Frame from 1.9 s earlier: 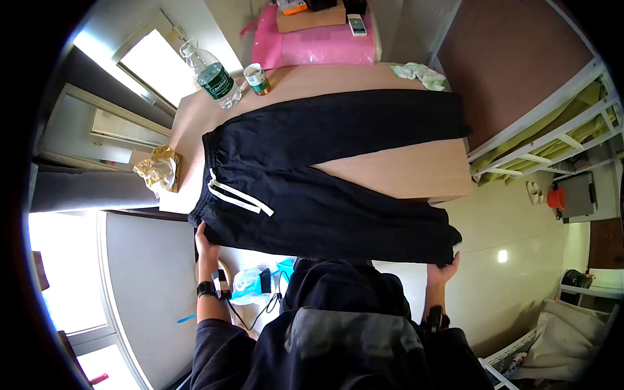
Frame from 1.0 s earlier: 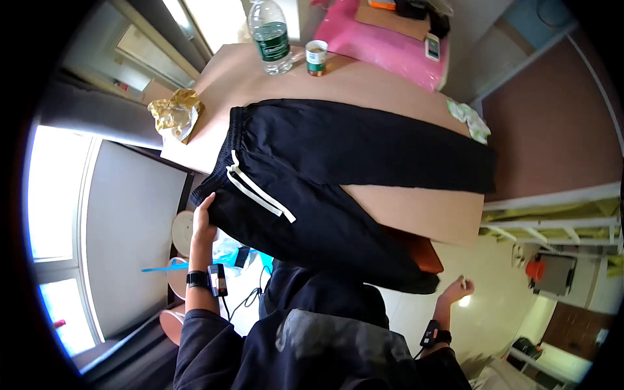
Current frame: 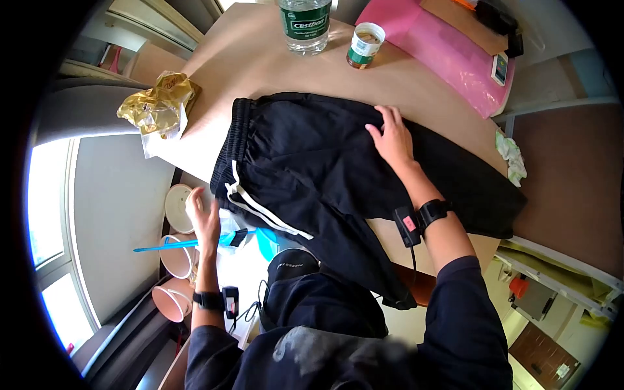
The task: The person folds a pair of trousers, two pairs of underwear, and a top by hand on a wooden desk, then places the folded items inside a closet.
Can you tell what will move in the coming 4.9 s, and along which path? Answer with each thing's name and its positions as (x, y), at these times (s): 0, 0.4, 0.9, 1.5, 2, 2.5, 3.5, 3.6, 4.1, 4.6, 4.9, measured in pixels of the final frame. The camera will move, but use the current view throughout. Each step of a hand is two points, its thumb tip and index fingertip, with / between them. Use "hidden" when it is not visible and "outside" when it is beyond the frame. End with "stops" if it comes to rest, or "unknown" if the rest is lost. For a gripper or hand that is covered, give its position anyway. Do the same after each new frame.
black drawstring trousers: (336, 185) (337, 189) (333, 183) (330, 179) (346, 172) (346, 172) (359, 182) (344, 175) (349, 164) stops
left hand: (215, 199)/(200, 185) (253, 93)/(253, 95) (263, 66)/(258, 68) (272, 74)/(254, 67) (302, 105)/(295, 80) (330, 120)/(320, 98) (334, 123)/(328, 99) (334, 124)/(327, 98) (334, 127)/(325, 100) (307, 130)/(287, 96) (219, 193)/(221, 194)
right hand: (370, 122)/(377, 111) (383, 100)/(385, 102) (384, 89)/(387, 85) (391, 123)/(395, 104) (445, 188)/(457, 173) (488, 221)/(493, 226) (517, 203)/(516, 208) (514, 199)/(511, 205) (433, 306)/(428, 312) (385, 338)/(379, 338) (371, 317)/(365, 314)

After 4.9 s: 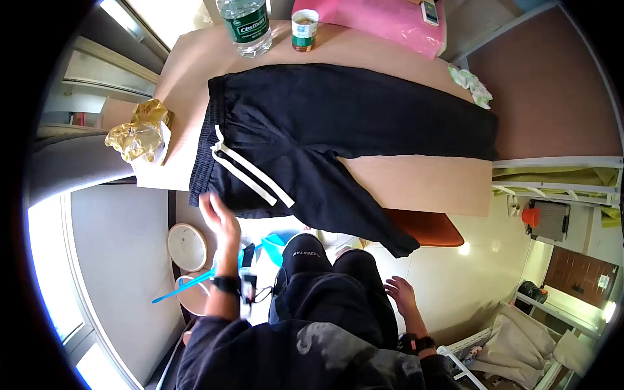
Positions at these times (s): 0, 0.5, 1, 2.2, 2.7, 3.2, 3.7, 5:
black drawstring trousers: (322, 141) (307, 145) (321, 155) (360, 143) (362, 142) (375, 142) (385, 167) (446, 166)
left hand: (214, 192)/(216, 193) (209, 205)/(223, 198) (194, 197)/(206, 188) (175, 124)/(180, 128) (209, 91)/(218, 95) (243, 108)/(229, 90) (223, 117)/(213, 102) (474, 200)/(475, 193)
right hand: (397, 276)/(391, 275) (387, 240)/(367, 226) (429, 279)/(427, 264) (544, 206)/(541, 213) (495, 105)/(488, 105) (463, 139)/(473, 131) (487, 199)/(494, 197) (507, 177)/(498, 181)

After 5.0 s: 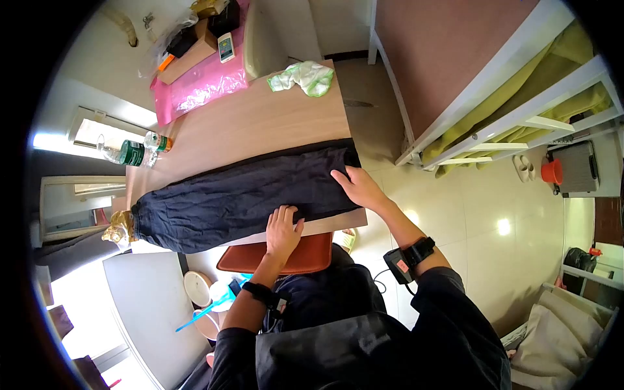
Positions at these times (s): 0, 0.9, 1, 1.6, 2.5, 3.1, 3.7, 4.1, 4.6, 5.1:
black drawstring trousers: (253, 195) (256, 199) (258, 200) (252, 201) (248, 195) (273, 204) (266, 198) stops
left hand: (300, 217)/(295, 210) (302, 226)/(300, 220) (303, 223)/(300, 217) (307, 221)/(304, 214) (234, 203)/(234, 198) (206, 169)/(205, 168) (237, 183)/(229, 168) (201, 195)/(189, 188) (278, 193)/(266, 175) (223, 203)/(217, 186)
right hand: (334, 170)/(342, 177) (340, 153)/(347, 142) (338, 157)/(350, 148) (345, 158)/(353, 152) (317, 152)/(316, 136) (344, 134)/(347, 129) (267, 175)/(264, 155) (326, 156)/(330, 135) (286, 191)/(283, 172) (292, 188)/(292, 168)

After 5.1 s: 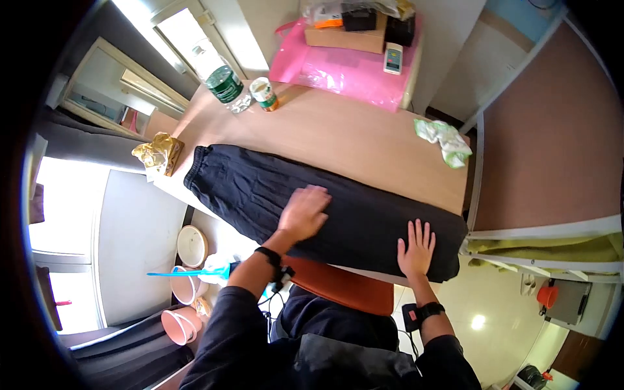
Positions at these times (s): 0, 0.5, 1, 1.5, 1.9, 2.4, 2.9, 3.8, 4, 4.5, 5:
black drawstring trousers: (327, 214) (327, 214) (327, 214) (327, 214) (327, 214) (327, 214) (327, 214) (327, 214) (327, 214) (335, 202) (325, 198)
left hand: (327, 214)/(328, 192) (262, 162)/(265, 144) (220, 162)/(220, 143) (207, 159)/(209, 146) (260, 211)/(265, 192) (247, 168)/(247, 152) (219, 167)/(216, 151) (319, 231)/(321, 210) (321, 231)/(323, 210) (321, 230)/(321, 212) (323, 237)/(323, 218)
right hand: (402, 238)/(412, 221) (402, 233)/(416, 221) (305, 220)/(320, 203) (305, 219)/(316, 202) unknown

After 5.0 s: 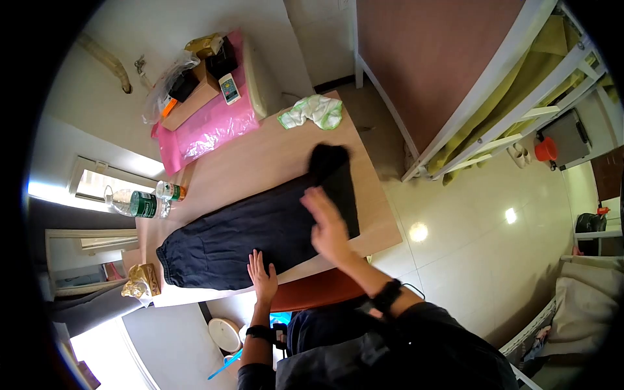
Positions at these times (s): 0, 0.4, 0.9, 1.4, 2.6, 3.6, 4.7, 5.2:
black drawstring trousers: (268, 229) (244, 237) (238, 243) (233, 245) (185, 262) (231, 247) (248, 238) (208, 258)
left hand: (270, 263)/(260, 250) (280, 239)/(278, 233) (289, 234)/(270, 229) (284, 231)/(275, 230) (171, 266)/(166, 266) (211, 243)/(200, 231) (293, 249)/(285, 230) (271, 244)/(274, 234)
right hand: (324, 222)/(306, 197) (302, 256)/(294, 237) (313, 253)/(313, 230) (302, 229)/(302, 209) (284, 244)/(285, 224) (282, 251)/(287, 225) (342, 220)/(352, 215) (232, 259)/(236, 248)

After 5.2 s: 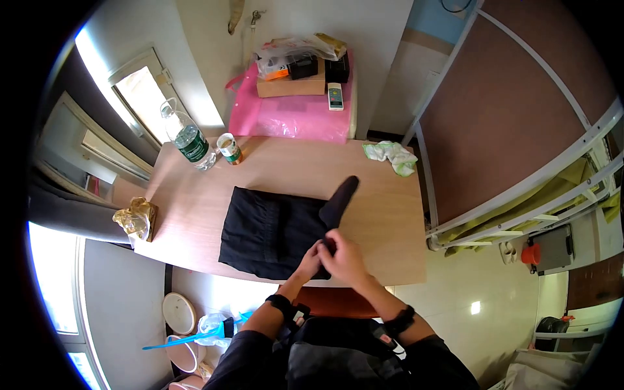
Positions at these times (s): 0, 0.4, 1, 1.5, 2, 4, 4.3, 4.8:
black drawstring trousers: (288, 232) (272, 229) (273, 231) (269, 227) (316, 236) (260, 229) stops
left hand: (327, 247)/(329, 239) (250, 250)/(269, 241) (252, 244)/(250, 239) (309, 226)/(305, 215) (341, 239)/(328, 230) (248, 238)/(266, 234) (257, 247)/(258, 226) (277, 237)/(268, 223)
right hand: (319, 243)/(327, 235) (268, 260)/(271, 244) (320, 245)/(329, 239) (347, 235)/(341, 232) (380, 254)/(400, 236) (275, 251)/(282, 233) (316, 247)/(333, 234) (314, 241)/(323, 233)

